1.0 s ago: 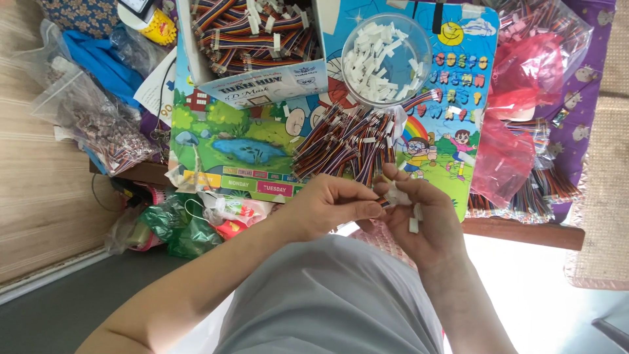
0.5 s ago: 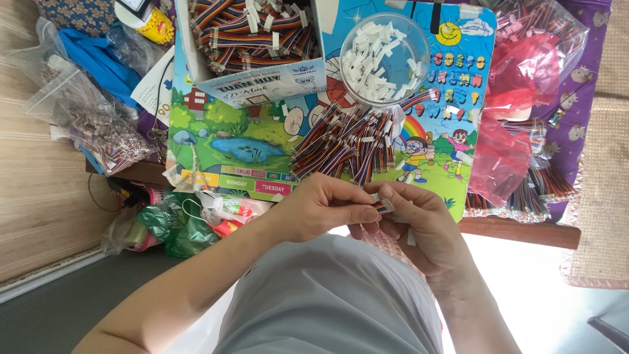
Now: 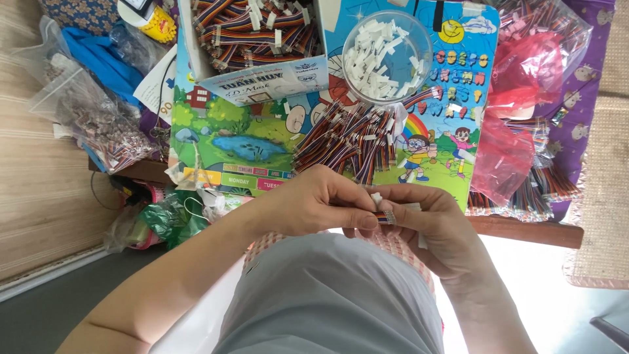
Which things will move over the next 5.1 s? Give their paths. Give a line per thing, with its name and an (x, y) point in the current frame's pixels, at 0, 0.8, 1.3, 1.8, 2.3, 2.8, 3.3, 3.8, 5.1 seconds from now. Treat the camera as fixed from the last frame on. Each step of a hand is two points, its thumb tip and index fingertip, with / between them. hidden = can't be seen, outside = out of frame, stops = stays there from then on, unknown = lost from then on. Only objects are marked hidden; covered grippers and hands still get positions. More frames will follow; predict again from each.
multicolored ribbon cable: (379, 217) (340, 210) (341, 213) (344, 214) (359, 207) (355, 207) (356, 207) (356, 199) (375, 177)
small white plastic connector: (377, 200) (379, 203) (380, 208) (378, 209) (375, 204) (366, 205) (369, 200) (367, 198) hidden
handful of white plastic connectors: (421, 228) (424, 234) (427, 239) (424, 241) (412, 218) (404, 220) (410, 211) (406, 211) (392, 215)
left hand: (374, 221)/(381, 220) (358, 212)/(363, 215) (360, 220)/(365, 224) (358, 218)/(364, 220) (359, 216)/(365, 222) (354, 215)/(361, 220) (357, 191)/(361, 201) (352, 202)/(348, 217) (377, 166)/(388, 169)
right hand: (376, 206)/(366, 192) (388, 215)/(382, 196) (391, 220)/(383, 200) (385, 218)/(380, 199) (373, 212)/(376, 200) (363, 216)/(369, 204) (367, 209)/(371, 195) (362, 204)/(368, 193) (373, 181)/(370, 192)

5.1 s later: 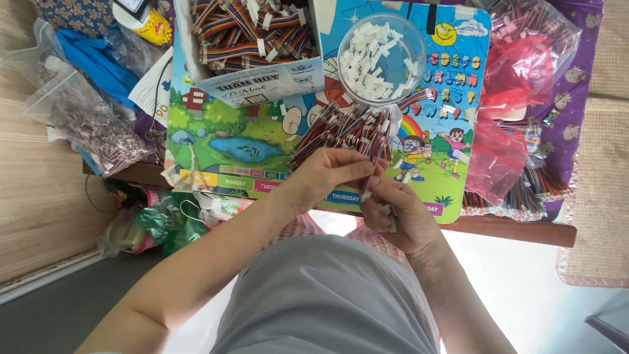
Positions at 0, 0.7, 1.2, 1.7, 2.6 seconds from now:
multicolored ribbon cable: (372, 177) (361, 173) (351, 204) (362, 167) (340, 215)
handful of white plastic connectors: (389, 214) hidden hidden (413, 213) (425, 238)
small white plastic connector: hidden hidden hidden (388, 176) (381, 202)
left hand: (374, 166)/(385, 169) (366, 135)/(381, 137) (382, 186)/(386, 199) (362, 173)/(373, 173) (365, 214)/(358, 227)
right hand: (370, 181)/(367, 192) (359, 204)/(356, 211) (387, 167)/(380, 163) (397, 169)/(379, 161) (388, 212)/(380, 195)

